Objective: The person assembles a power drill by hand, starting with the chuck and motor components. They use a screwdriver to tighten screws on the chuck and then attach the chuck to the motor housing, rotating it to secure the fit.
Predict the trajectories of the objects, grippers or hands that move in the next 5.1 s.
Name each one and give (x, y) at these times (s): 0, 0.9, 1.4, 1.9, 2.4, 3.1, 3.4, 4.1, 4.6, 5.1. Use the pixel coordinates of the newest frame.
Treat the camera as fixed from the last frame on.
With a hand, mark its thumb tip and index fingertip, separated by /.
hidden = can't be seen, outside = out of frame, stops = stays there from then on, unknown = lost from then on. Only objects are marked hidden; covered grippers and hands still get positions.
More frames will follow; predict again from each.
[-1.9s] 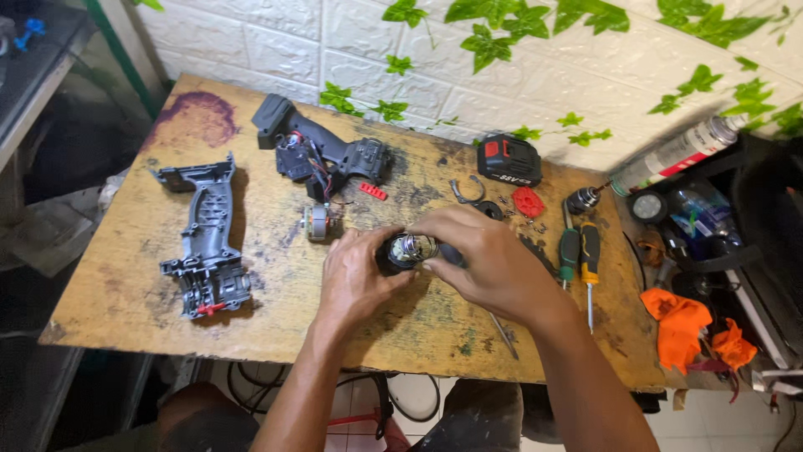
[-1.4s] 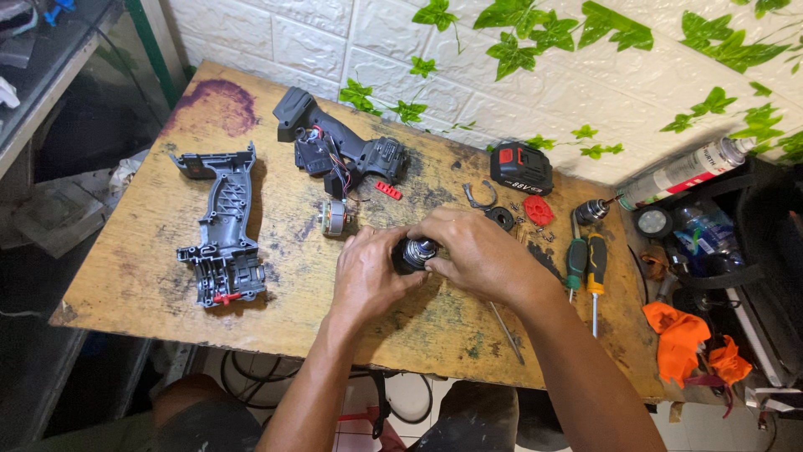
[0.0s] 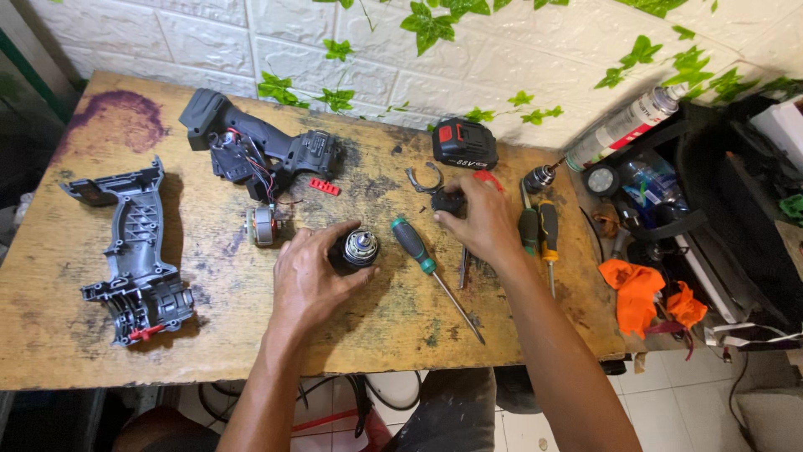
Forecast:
black numbered clutch collar: (448, 202) (428, 220) (361, 237) (358, 243) (355, 244) (345, 252) (344, 259) (418, 226) (430, 233) (430, 239)
left hand: (368, 277)/(356, 224) (367, 277)/(354, 225) (371, 278)/(355, 226) (368, 279)/(355, 228) (369, 279)/(356, 224) (359, 284)/(350, 233) (364, 285)/(350, 245) (365, 277)/(351, 232) (368, 276)/(353, 226) (363, 280)/(349, 233)
right hand: (440, 218)/(448, 192) (451, 220)/(441, 208) (361, 259)/(362, 223) (364, 264)/(356, 213) (363, 264)/(350, 205) (356, 279)/(345, 217) (350, 279)/(337, 235) (440, 229)/(415, 218) (454, 234)/(425, 225) (454, 243)/(423, 228)

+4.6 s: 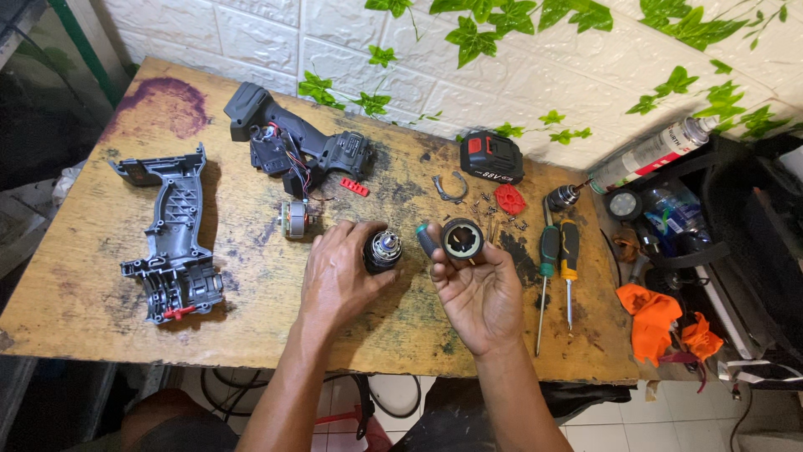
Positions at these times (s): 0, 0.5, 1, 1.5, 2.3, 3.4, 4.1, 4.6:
black numbered clutch collar: (462, 240) (460, 246) (441, 257) (436, 257) (436, 270) stops
left hand: (394, 277)/(384, 227) (389, 280)/(380, 232) (393, 278)/(379, 212) (386, 264)/(376, 255) (433, 296)/(431, 278) (420, 269)/(434, 270) (426, 274)/(429, 253) (437, 271)/(440, 251)
right hand: (484, 244)/(457, 232) (483, 252)/(453, 235) (462, 263)/(445, 241) (457, 266)/(444, 239) (453, 281)/(438, 255) (436, 284)/(466, 258) stops

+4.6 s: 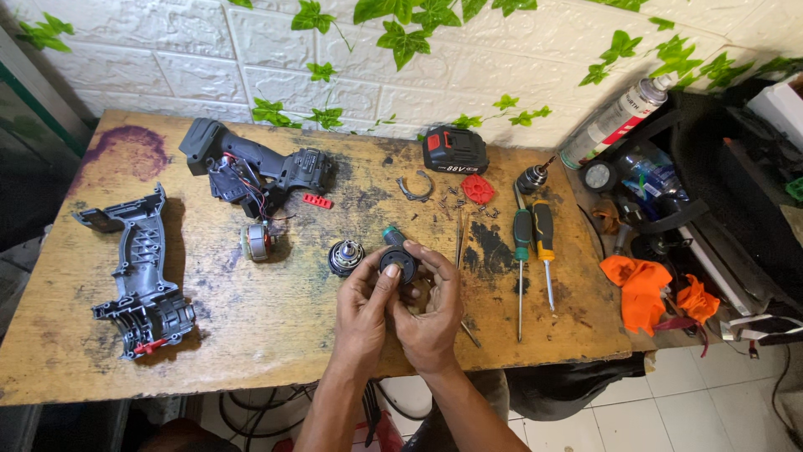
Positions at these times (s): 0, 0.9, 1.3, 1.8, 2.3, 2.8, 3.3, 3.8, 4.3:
green and black screwdriver: (394, 236) (394, 236) (394, 236) (394, 236) (394, 236) (394, 236) (473, 237) (502, 245) (477, 232)
left hand: (395, 269)/(400, 249) (378, 273)/(397, 269) (376, 273)/(396, 269) (373, 272)/(393, 268) (377, 269)/(403, 265) (375, 271)/(394, 269) (372, 266)/(398, 267) (378, 267)/(400, 265) (388, 271)/(396, 268)
right hand: (391, 278)/(418, 249) (403, 278)/(403, 259) (402, 278)/(402, 263) (416, 275)/(403, 257) (421, 276)/(413, 255) (432, 279)/(436, 267) (481, 256)/(480, 237) (484, 255)/(511, 218) (469, 246)/(473, 242)

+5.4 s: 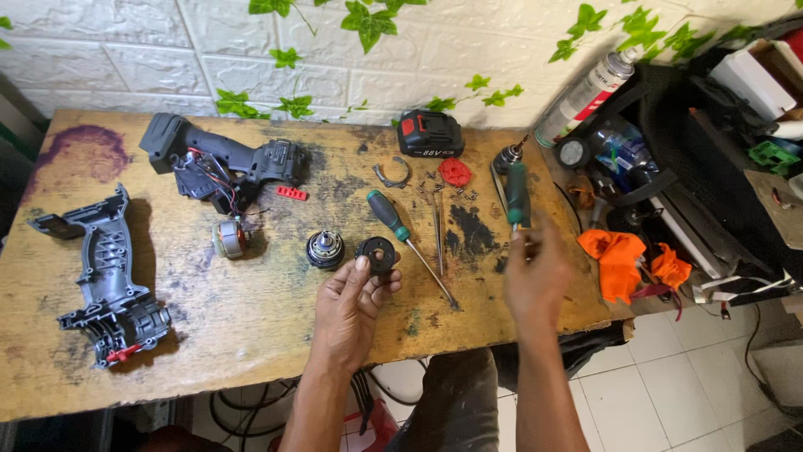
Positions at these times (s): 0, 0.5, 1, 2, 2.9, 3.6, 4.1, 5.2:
green and black screwdriver: (517, 223) (505, 226) (477, 228) (459, 231) (443, 238) (450, 234) (457, 231) (432, 220)
right hand: (519, 240)/(538, 212) (471, 235)/(485, 205) (455, 242)/(481, 205) (520, 221)/(556, 182) (531, 210)/(552, 191) (541, 201)/(562, 185) (569, 212)/(573, 183) (434, 215)/(444, 200)

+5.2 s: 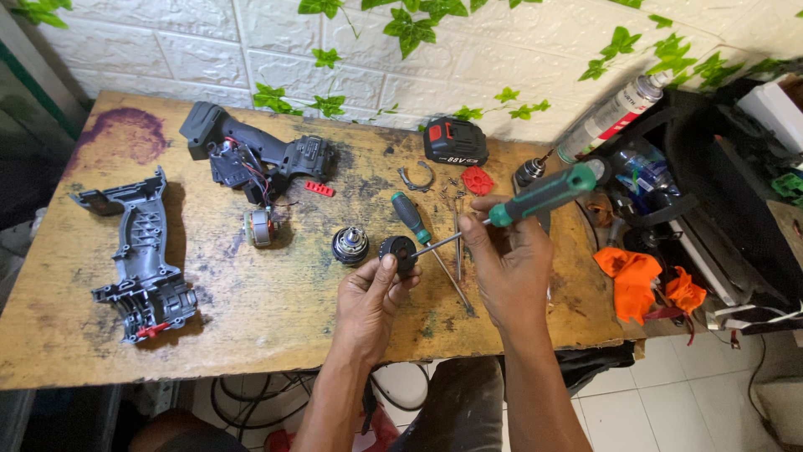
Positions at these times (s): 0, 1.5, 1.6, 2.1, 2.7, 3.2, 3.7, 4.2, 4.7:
black numbered clutch collar: (398, 254) (403, 262) (411, 264) (434, 279) (432, 278) (428, 276) stops
green and black screwdriver: (499, 216) (518, 250) (518, 249) (512, 251) (509, 250) (520, 251) stops
left hand: (393, 259)/(404, 259) (416, 283)/(411, 267) (423, 284)/(414, 268) (445, 302)/(417, 277) (446, 301)/(425, 274) (442, 297)/(421, 275) (441, 296)/(418, 273) stops
right hand: (466, 218)/(476, 205) (494, 255)/(511, 225) (497, 253)/(505, 227) (489, 257)/(491, 237) (488, 255)/(485, 243) (489, 263)/(498, 237) (483, 261)/(488, 240) (473, 259)/(477, 242) (474, 261)/(476, 240)

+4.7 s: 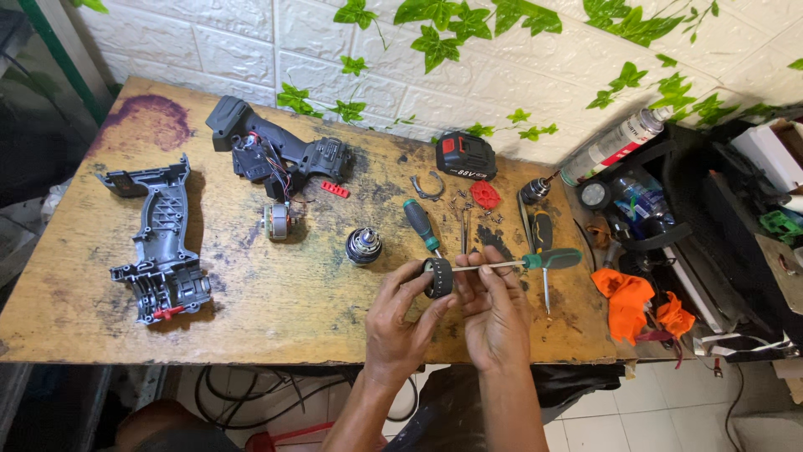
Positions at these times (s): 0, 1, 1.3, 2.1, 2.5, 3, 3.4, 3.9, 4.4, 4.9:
black numbered clutch collar: (438, 277) (434, 276) (434, 275) (427, 273) (434, 272) (428, 261) (434, 254) (428, 266) (417, 272) (421, 275)
green and black screwdriver: (527, 262) (536, 268) (540, 267) (545, 263) (546, 251) (543, 258) (543, 270) (542, 269) (532, 292) (527, 292)
left hand: (450, 300)/(431, 275) (446, 299)/(428, 273) (447, 297)/(431, 272) (441, 292)/(429, 271) (447, 292)/(432, 275) (441, 277)/(430, 265) (447, 265)/(439, 260) (447, 279)/(437, 269) (437, 284)/(426, 281) (440, 284)/(427, 281)
right hand: (483, 271)/(486, 251) (472, 268)/(473, 252) (472, 272)/(483, 239) (458, 268)/(464, 247) (464, 270)/(480, 244) (456, 260)/(466, 264) (456, 270)/(471, 259) (466, 263)/(470, 271) (456, 284)/(459, 255) (460, 283)/(465, 256)

